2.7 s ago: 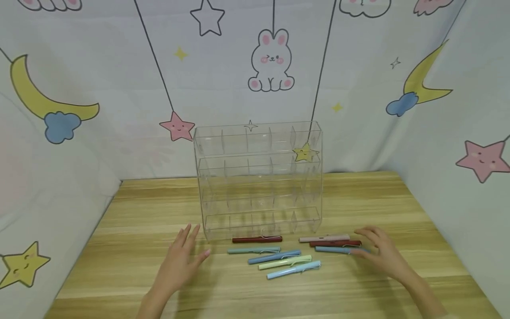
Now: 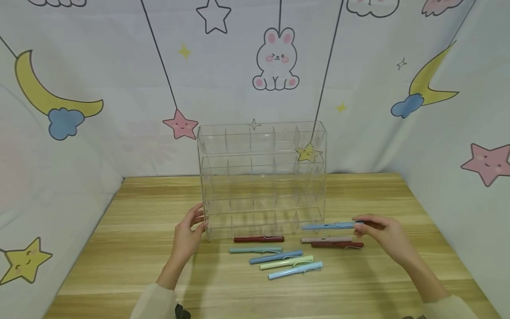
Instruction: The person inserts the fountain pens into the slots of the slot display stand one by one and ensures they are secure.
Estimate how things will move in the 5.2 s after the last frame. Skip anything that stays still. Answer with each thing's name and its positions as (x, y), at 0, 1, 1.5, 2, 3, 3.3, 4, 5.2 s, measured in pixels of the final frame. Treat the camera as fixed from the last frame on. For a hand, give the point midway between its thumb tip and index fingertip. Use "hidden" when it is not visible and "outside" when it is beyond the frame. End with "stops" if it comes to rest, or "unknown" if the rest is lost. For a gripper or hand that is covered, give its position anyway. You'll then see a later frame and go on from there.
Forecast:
medium blue fountain pen: (332, 226) (259, 220) (237, 222) (229, 224) stops
right hand: (348, 221) (270, 214) (244, 217) (234, 218) (238, 222) (238, 221) (279, 225) (345, 246)

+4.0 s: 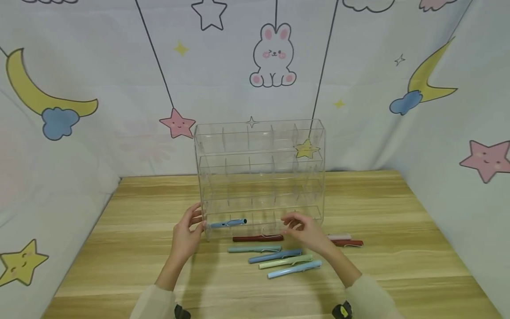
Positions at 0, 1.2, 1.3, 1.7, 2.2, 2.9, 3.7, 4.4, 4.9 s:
dark red fountain pen: (339, 243) (337, 243) (337, 243) (338, 245) (339, 247) (340, 244) (295, 221) (264, 221) (253, 221)
right hand: (277, 224) (344, 244) (344, 245) (344, 247) (343, 248) (345, 245) (303, 220) (267, 218) (257, 217)

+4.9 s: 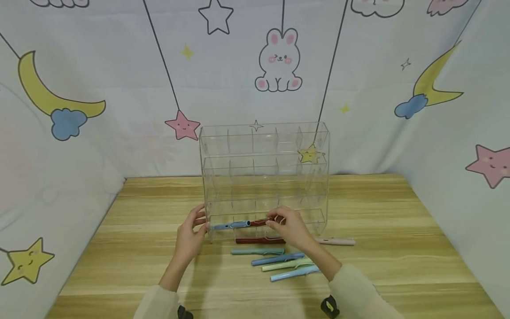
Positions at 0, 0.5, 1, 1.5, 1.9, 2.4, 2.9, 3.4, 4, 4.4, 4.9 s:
pale pink fountain pen: (329, 241) (329, 241) (329, 241) (329, 241) (329, 241) (329, 241) (329, 241) (329, 241) (330, 243) (323, 231) (305, 225)
right hand: (261, 219) (265, 217) (265, 219) (274, 220) (304, 228) (335, 237) (336, 241) (337, 242) (337, 243) (331, 233) (316, 228)

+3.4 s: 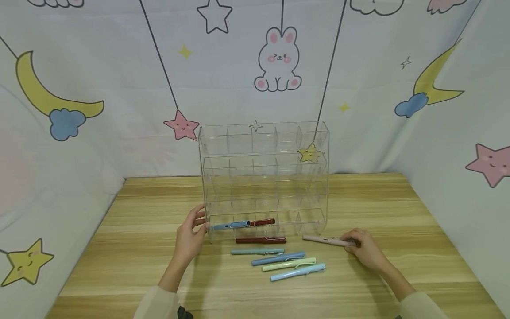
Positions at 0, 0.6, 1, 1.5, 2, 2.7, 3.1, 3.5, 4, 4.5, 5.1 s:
pale pink fountain pen: (329, 241) (330, 243) (322, 232) (305, 225) (297, 224) (285, 221) (281, 221) stops
right hand: (337, 242) (337, 243) (331, 233) (316, 228) (305, 225) (287, 220) (283, 220) (284, 216) (290, 218) stops

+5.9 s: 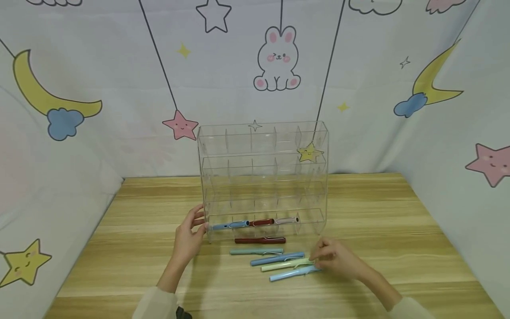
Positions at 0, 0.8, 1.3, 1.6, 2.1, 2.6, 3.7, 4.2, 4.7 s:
pale sky-blue fountain pen: (297, 272) (297, 272) (300, 273) (305, 261) (324, 231) (313, 221) (304, 220) stops
right hand: (307, 262) (309, 269) (310, 267) (316, 258) (334, 232) (322, 224) (308, 214) (311, 217) (311, 218)

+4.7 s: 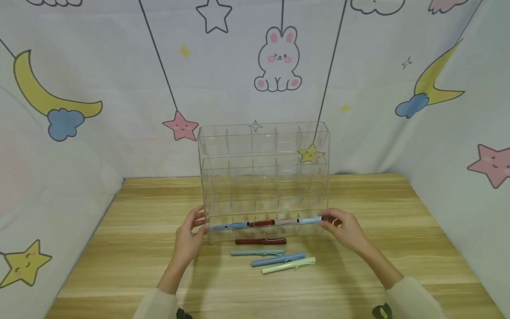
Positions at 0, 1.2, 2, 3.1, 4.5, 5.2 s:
pale yellow-green fountain pen: (288, 265) (289, 265) (289, 270) (316, 246) (331, 217) (326, 217)
right hand: (312, 219) (301, 262) (301, 267) (329, 243) (339, 219) (327, 217)

